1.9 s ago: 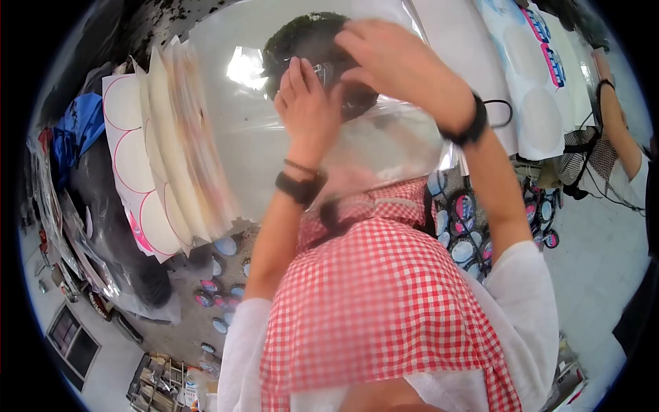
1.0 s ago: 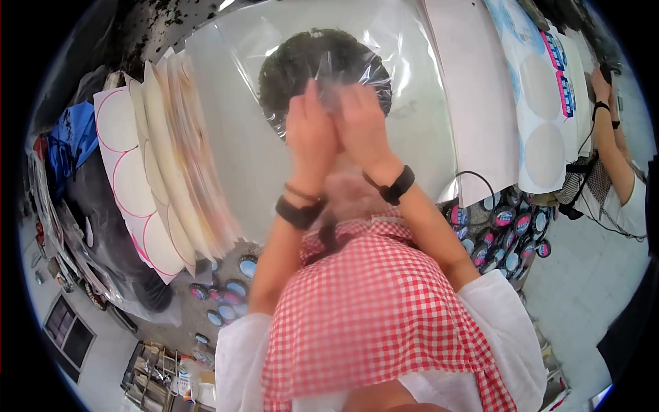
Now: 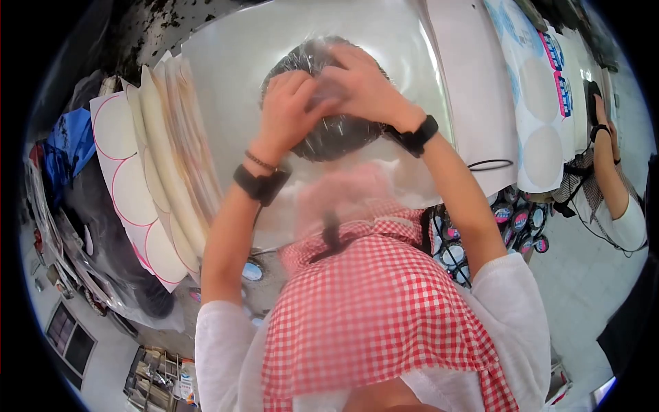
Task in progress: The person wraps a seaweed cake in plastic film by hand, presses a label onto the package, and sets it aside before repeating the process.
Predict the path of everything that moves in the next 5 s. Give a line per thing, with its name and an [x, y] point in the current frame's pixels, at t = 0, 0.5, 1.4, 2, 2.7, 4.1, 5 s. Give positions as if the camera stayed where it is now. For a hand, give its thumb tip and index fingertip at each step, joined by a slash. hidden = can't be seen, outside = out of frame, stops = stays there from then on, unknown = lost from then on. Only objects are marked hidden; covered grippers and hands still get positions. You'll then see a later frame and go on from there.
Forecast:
round light blue label: hidden hidden [522, 28] [519, 28] [513, 32] [349, 84] [327, 104]
left hand: [333, 102]/[319, 83] [331, 86]/[348, 66] [347, 94]/[345, 83] [349, 95]/[346, 83] [348, 96]/[346, 84] [345, 96]/[339, 79] [353, 115]/[330, 81]
right hand: [329, 100]/[327, 75] [358, 108]/[373, 61] [502, 28]/[508, 22] [499, 30]/[506, 27] [494, 34]/[517, 31] [381, 130]/[375, 93] [315, 75]/[308, 51]

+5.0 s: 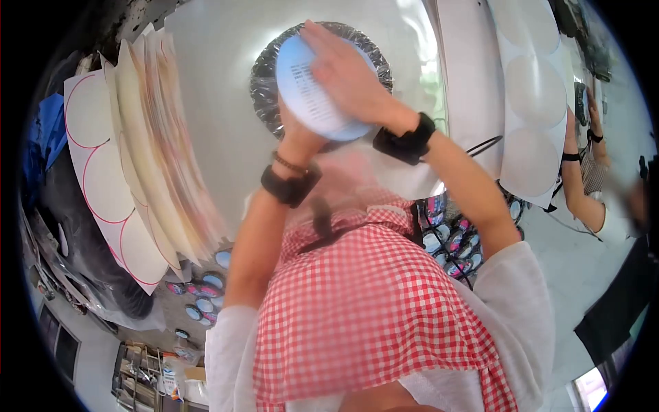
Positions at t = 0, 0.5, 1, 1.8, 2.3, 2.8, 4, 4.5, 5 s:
round dark seaweed cake: [321, 82] [320, 89] [351, 65] [339, 89] [345, 89] [338, 80] hidden hidden hidden
clear plastic film sheet: [321, 82] [320, 89] [351, 65] [339, 89] [345, 89] [338, 80] hidden hidden hidden
round pink and blue label: hidden hidden [119, 283] [123, 254] [95, 275] [327, 86] hidden hidden hidden
left hand: [350, 99]/[329, 62] [232, 95]/[226, 65] [247, 149]/[231, 119] [142, 239]/[134, 240] [106, 303]/[103, 294] [304, 129]/[311, 96] [113, 198]/[144, 95] [275, 108]/[263, 79] [283, 117]/[257, 97]
right hand: [317, 54]/[309, 28] [280, 101]/[269, 64] [376, 102]/[405, 59] [340, 141]/[318, 120] [360, 137]/[361, 99] [377, 99]/[390, 60] unknown

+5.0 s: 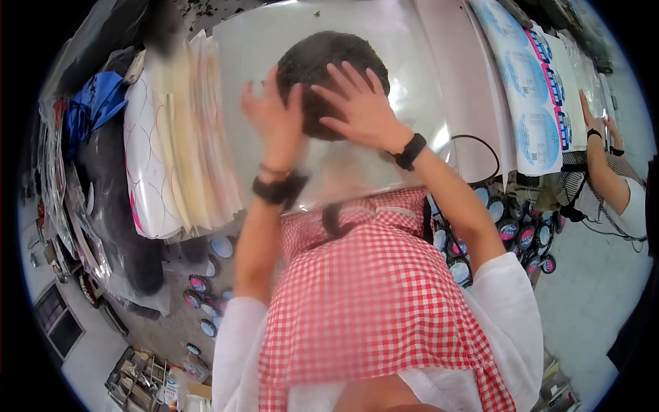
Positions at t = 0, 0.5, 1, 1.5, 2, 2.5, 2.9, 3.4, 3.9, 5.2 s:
round dark seaweed cake: [332, 85] [329, 82] [328, 77] [328, 71] [328, 69] [322, 63] [325, 65] [335, 67] [338, 73] [337, 73]
clear plastic film sheet: [329, 98] [328, 113] [332, 101] [328, 85] [328, 82] [324, 78] [329, 92] [315, 96] [310, 85] [303, 74]
left hand: [296, 99]/[277, 82] [286, 181]/[282, 178] [349, 104]/[318, 76] [337, 95]/[317, 66] [328, 92]/[323, 70] [319, 75]/[313, 49] [323, 72]/[318, 47] [334, 65]/[332, 40] [344, 63]/[342, 56] [340, 61]/[338, 49]
right hand: [326, 117]/[319, 82] [333, 122]/[323, 97] [351, 98]/[360, 88] [336, 97]/[341, 69] [331, 88]/[344, 72] [320, 73]/[331, 42] [322, 74]/[325, 55] [340, 71]/[342, 43] [481, 128]/[498, 114] [526, 147]/[528, 144]

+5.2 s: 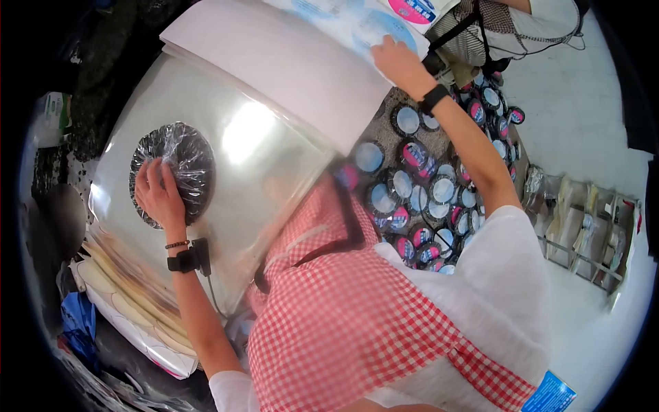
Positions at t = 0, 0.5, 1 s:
round light blue label: [384, 35] [272, 86] [159, 182]
left hand: [164, 166]/[157, 158] [163, 167]/[150, 166] [178, 177]/[164, 168]
right hand: [384, 58]/[384, 53] [475, 15]/[468, 8] [195, 186]/[166, 178]

